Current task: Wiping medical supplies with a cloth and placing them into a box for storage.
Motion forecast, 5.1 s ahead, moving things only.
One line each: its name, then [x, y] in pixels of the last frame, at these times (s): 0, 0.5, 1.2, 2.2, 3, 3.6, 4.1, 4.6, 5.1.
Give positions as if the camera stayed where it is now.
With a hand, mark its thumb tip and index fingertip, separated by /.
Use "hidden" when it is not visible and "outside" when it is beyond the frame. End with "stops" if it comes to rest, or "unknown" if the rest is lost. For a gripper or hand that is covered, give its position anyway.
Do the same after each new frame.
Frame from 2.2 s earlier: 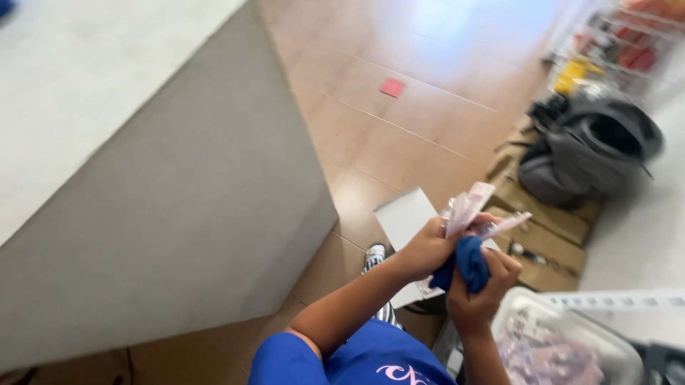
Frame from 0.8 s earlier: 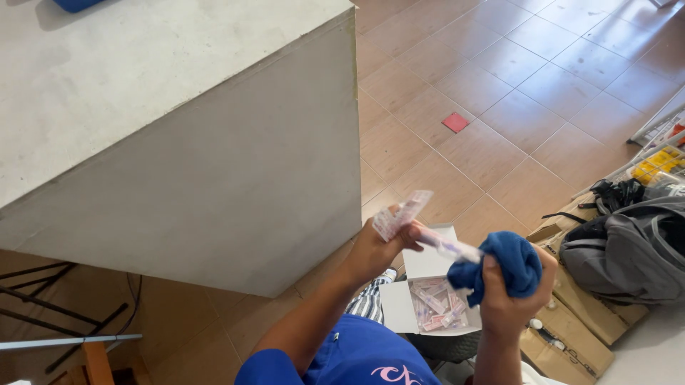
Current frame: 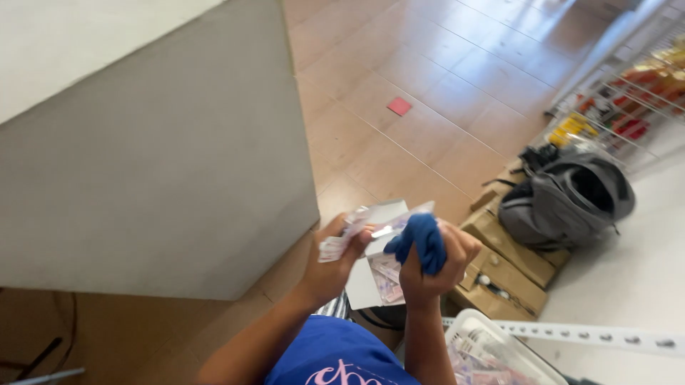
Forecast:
blue cloth: [422, 242] [421, 241] [391, 260] [496, 258] [517, 294] [477, 266] [456, 271] [431, 237] [386, 243]
small bunch of pink cannula packets: [342, 235] [354, 245] [352, 246] [346, 242] [407, 238] [417, 252] [406, 238] [381, 214] [380, 206]
single pink cannula packet: [405, 219] [407, 219] [410, 224] [378, 244] [419, 243] hidden hidden hidden hidden
single pink cannula packet: hidden hidden hidden hidden hidden hidden [424, 262] [395, 242] [415, 219]
left hand: [370, 233]/[373, 225] [376, 239]/[370, 238] [368, 248]/[359, 242] [345, 247]/[343, 243] [399, 244]/[405, 233] [417, 265]/[411, 249] [414, 275]/[438, 251] [394, 241]/[411, 230] [400, 218]/[414, 211]
right hand: [418, 230]/[439, 229] [418, 235]/[438, 230] [386, 254]/[407, 247] [507, 250]/[523, 248] [529, 286]/[540, 286] [474, 259]/[493, 253] [450, 262]/[468, 251] [424, 229]/[442, 223] [379, 248]/[397, 232]

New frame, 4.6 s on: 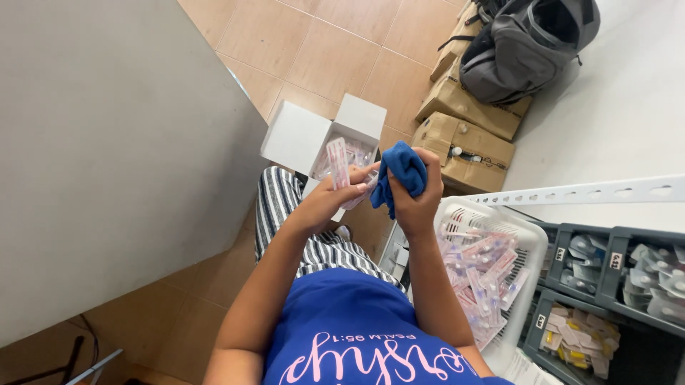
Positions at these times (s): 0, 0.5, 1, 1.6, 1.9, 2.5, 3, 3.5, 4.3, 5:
blue cloth: [400, 174] [352, 199] [352, 208] [432, 174] [363, 182] [376, 190] [380, 195] [368, 209] [359, 206] [375, 193]
small bunch of pink cannula packets: [339, 165] [334, 157] [329, 156] [319, 169] [332, 184] [338, 165] [360, 167] [388, 169] [353, 154] [395, 167]
single pink cannula packet: [364, 189] [378, 159] [363, 154] [378, 165] [389, 165] [358, 155] hidden hidden hidden hidden
left hand: [362, 190]/[378, 169] [361, 165]/[374, 150] [358, 162]/[368, 130] [347, 163]/[349, 170] [359, 176]/[356, 178] [339, 164]/[335, 156] [368, 205]/[374, 168] [356, 171]/[395, 151] [353, 169]/[358, 141] [370, 202]/[390, 167]
right hand: [391, 168]/[408, 154] [347, 206]/[361, 185] [327, 230]/[360, 195] [418, 170]/[449, 162] [361, 187]/[371, 171] [375, 189]/[387, 176] [374, 195]/[391, 181] [355, 220]/[375, 203] [353, 213]/[369, 192] [370, 198]/[381, 181]

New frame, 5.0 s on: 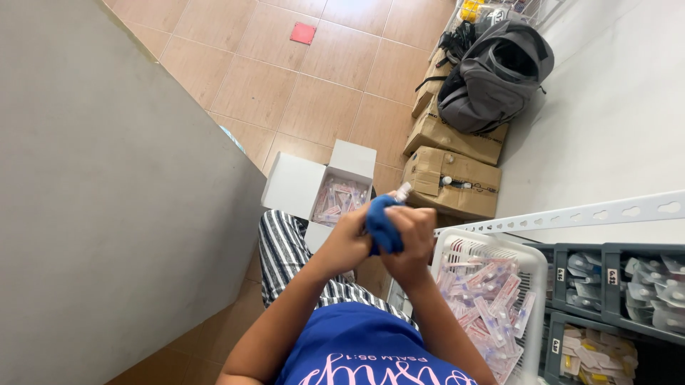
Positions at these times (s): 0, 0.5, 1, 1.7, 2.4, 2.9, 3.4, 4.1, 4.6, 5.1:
blue cloth: [383, 224] [381, 218] [386, 227] [400, 212] [376, 242] [396, 214] [391, 227] [383, 224] [398, 211] [374, 239]
small bunch of pink cannula packets: [398, 197] [364, 225] [341, 209] [353, 203] [366, 197] [343, 198] [369, 221] [369, 242] [346, 205] [329, 177]
left hand: [378, 231]/[394, 198] [357, 198]/[385, 184] [337, 184]/[351, 162] [378, 209]/[394, 181] [364, 192]/[383, 171] [340, 181]/[344, 164] [400, 232]/[394, 202] [354, 193]/[379, 170] [367, 204]/[415, 191] [342, 167]/[343, 160]
right hand: [379, 228]/[389, 212] [376, 218]/[392, 203] [390, 226]/[402, 205] [393, 212]/[409, 197] [387, 244]/[383, 205] [392, 221]/[411, 199] [407, 227]/[395, 211] [383, 237]/[387, 225] [391, 222]/[403, 215] [371, 248]/[377, 235]

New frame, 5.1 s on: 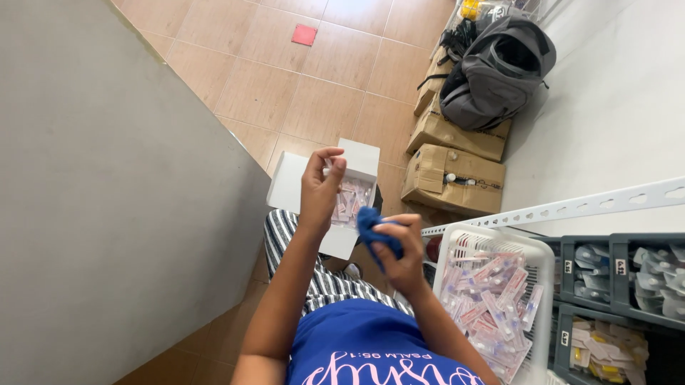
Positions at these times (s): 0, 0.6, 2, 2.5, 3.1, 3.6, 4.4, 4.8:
blue cloth: [377, 233] [514, 258] [560, 323] [562, 328] [566, 298] [467, 254] [419, 240] [428, 239]
handful of pink cannula packets: hidden hidden [526, 277] [540, 276] [540, 273] [436, 214] [402, 199] [401, 203]
left hand: [343, 161]/[343, 154] [384, 179]/[379, 159] [489, 287]/[519, 260] [520, 284]/[541, 271] [537, 278]/[547, 256] [432, 218]/[451, 193] [393, 207]/[396, 177] [415, 221]/[409, 186]
right hand: [375, 241]/[380, 229] [516, 255]/[525, 251] [565, 320]/[571, 318] [568, 325]/[573, 323] [574, 303]/[586, 296] [485, 254]/[481, 198] [419, 248]/[414, 215] [425, 249]/[428, 200]

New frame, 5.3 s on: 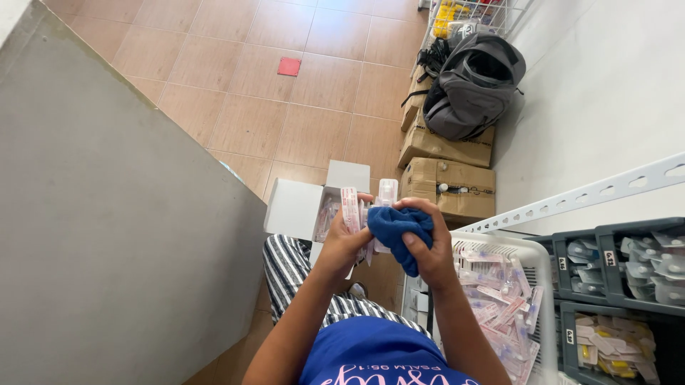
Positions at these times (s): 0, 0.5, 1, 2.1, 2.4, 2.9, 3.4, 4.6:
blue cloth: [401, 233] [400, 241] [398, 245] [402, 219] [411, 214] [419, 223] [402, 225] [415, 231]
handful of pink cannula packets: [356, 214] [354, 220] [351, 218] [359, 222] [359, 220] [358, 215] [354, 216] [320, 196]
single pink cannula packet: [386, 197] [383, 200] [385, 202] hidden hidden [399, 212] [379, 207] hidden
left hand: [378, 225]/[370, 198] [379, 251]/[367, 194] [378, 242]/[366, 199] [386, 233]/[366, 207] [386, 233]/[368, 209] [385, 233]/[366, 203] [383, 226]/[357, 198] [338, 198]/[318, 191]
right hand: [404, 235]/[406, 201] [403, 244]/[405, 213] [401, 248]/[403, 218] [395, 225]/[409, 209] [402, 219]/[421, 205] [412, 231]/[420, 199] [384, 235]/[403, 213] [408, 229]/[412, 220]

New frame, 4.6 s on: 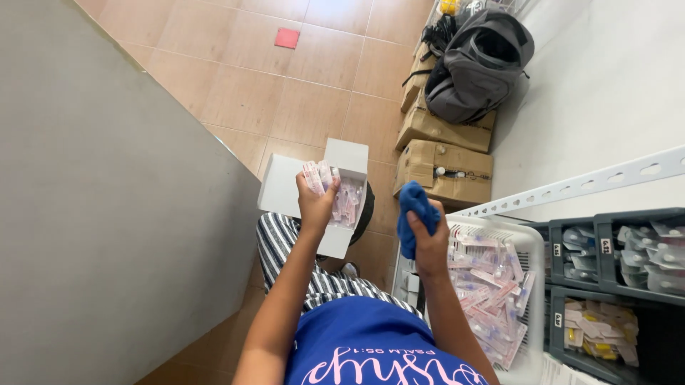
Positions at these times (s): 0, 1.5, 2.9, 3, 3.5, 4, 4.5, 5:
blue cloth: [415, 216] [400, 208] [422, 197] [437, 186] [407, 222] [409, 214] [427, 207] [379, 233]
handful of pink cannula packets: [319, 178] [356, 197] [387, 213] [394, 217] [340, 189] [364, 194] [381, 204] [324, 177]
single pink cannula packet: hidden [383, 194] [404, 206] [415, 205] [380, 177] [398, 182] [409, 203] [350, 181]
left hand: [338, 180]/[318, 172] [376, 210]/[371, 181] [396, 216]/[387, 201] [402, 219]/[395, 204] [368, 191]/[355, 174] [390, 201]/[378, 186] [403, 218]/[393, 201] [349, 182]/[336, 172]
right hand: [408, 213]/[413, 205] [389, 217]/[408, 197] [417, 202]/[430, 180] [425, 189]/[441, 172] [398, 226]/[408, 206] [393, 216]/[411, 197] [414, 208]/[430, 196] [371, 238]/[378, 221]

